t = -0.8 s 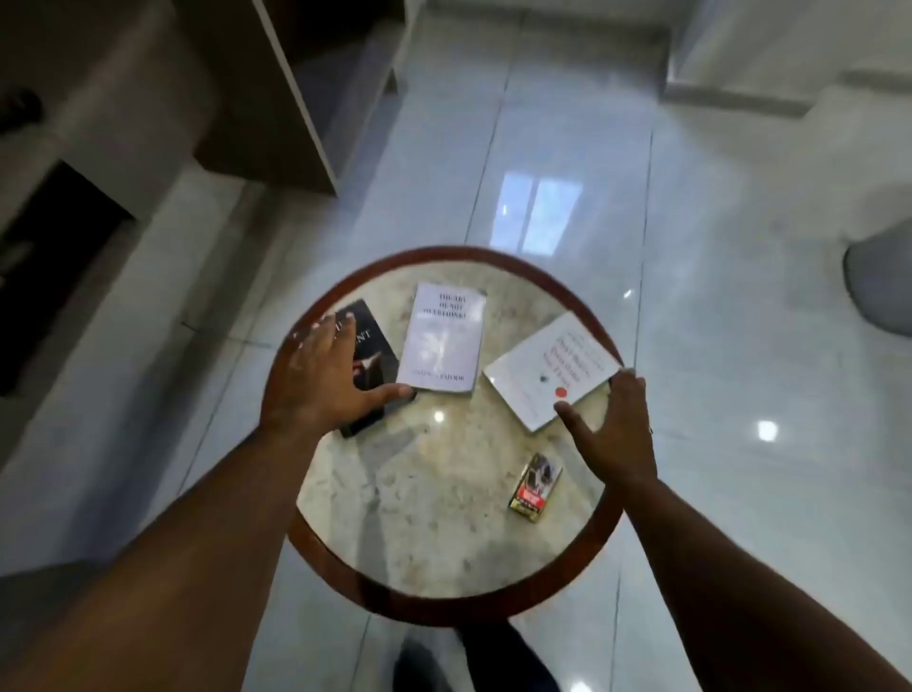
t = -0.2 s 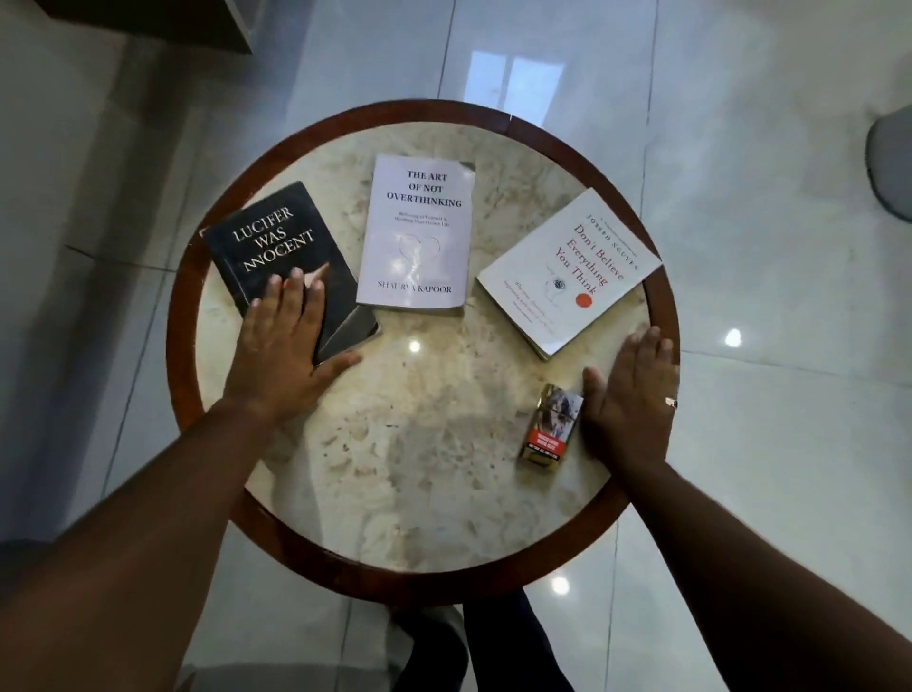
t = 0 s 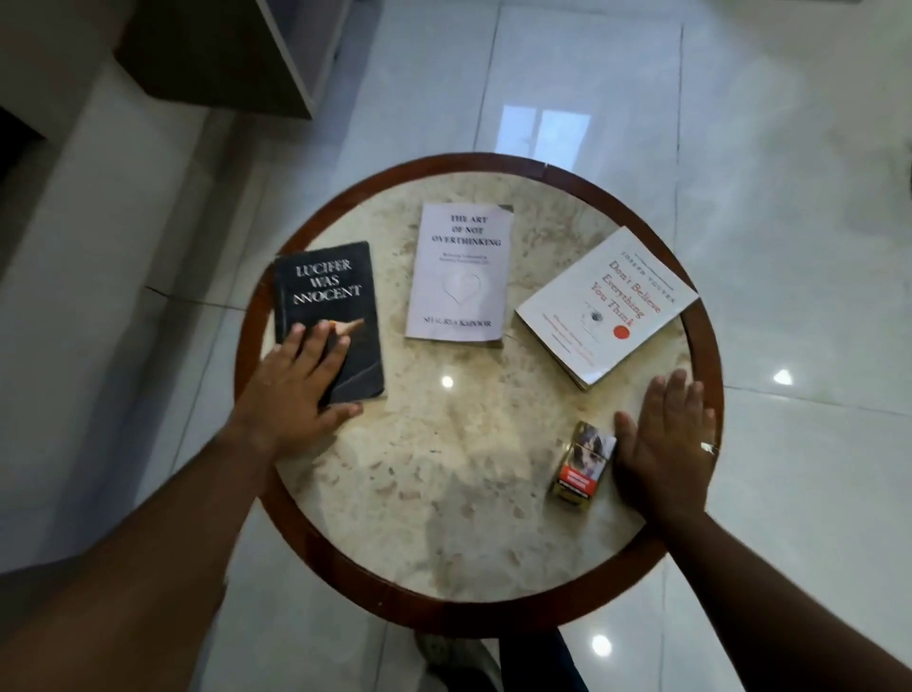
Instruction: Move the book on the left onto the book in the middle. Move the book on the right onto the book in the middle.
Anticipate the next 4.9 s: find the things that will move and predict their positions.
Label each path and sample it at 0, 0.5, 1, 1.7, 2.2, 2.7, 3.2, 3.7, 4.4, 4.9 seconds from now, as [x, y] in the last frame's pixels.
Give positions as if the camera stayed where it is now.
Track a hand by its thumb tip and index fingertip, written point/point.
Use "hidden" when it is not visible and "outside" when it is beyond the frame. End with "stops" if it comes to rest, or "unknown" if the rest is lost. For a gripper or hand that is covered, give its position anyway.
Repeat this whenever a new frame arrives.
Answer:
black book (Lucifer Was Innocent): [329, 324] [317, 317] [317, 317] [317, 317] [317, 317] [387, 262] [368, 260] [369, 262] [369, 262] hidden
lavender book (The Art of Not Overthinking): [460, 273] [460, 273] [465, 282] [328, 296] [324, 324] [386, 344] [368, 339] stops
white book (Don't Believe Everything You Think): [607, 305] [607, 305] [607, 305] [607, 305] [607, 305] [607, 305] [607, 305] [607, 305] [583, 286] [361, 322]
left hand: [362, 400]/[339, 331] [440, 371]/[392, 294] [523, 326]/[427, 250] [392, 319]/[284, 259] [390, 343]/[292, 304] [441, 356]/[353, 316] [424, 350]/[335, 314] [630, 346]/[568, 257] [603, 349]/[561, 233] [420, 353]/[311, 300]

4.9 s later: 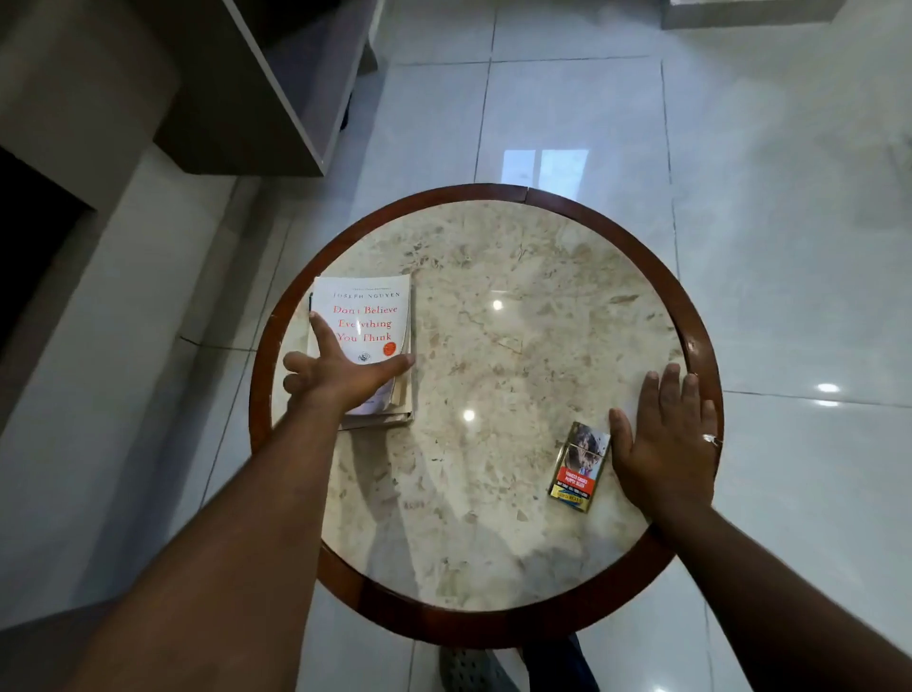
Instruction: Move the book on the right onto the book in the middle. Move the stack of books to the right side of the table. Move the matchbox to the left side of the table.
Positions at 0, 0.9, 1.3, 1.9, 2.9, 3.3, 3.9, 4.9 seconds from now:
black book (Lucifer Was Innocent): hidden hidden hidden [332, 236] [343, 191] [526, 211] [569, 225] [557, 236]
lavender book (The Art of Not Overthinking): [368, 410] hidden hidden [334, 247] [348, 204] hidden hidden hidden
white book (Don't Believe Everything You Think): [361, 335] [354, 341] [366, 343] [356, 302] [378, 293] [544, 302] [580, 307] [579, 307]
small red and yellow printed box (matchbox): [579, 465] [579, 465] [579, 465] [579, 465] [579, 465] [579, 465] [579, 465] [452, 441]
left hand: [415, 360]/[314, 317] [383, 327]/[302, 341] [340, 304]/[310, 348] [327, 277]/[304, 273] [341, 271]/[327, 278] [501, 277]/[490, 298] [543, 295]/[533, 310] [463, 486]/[445, 406]
right hand: [623, 414]/[660, 379] [630, 393]/[653, 375] [387, 303]/[409, 326] [372, 278]/[392, 272] [407, 264]/[420, 275] [589, 263]/[591, 294] [609, 280]/[623, 296] [547, 476]/[570, 425]

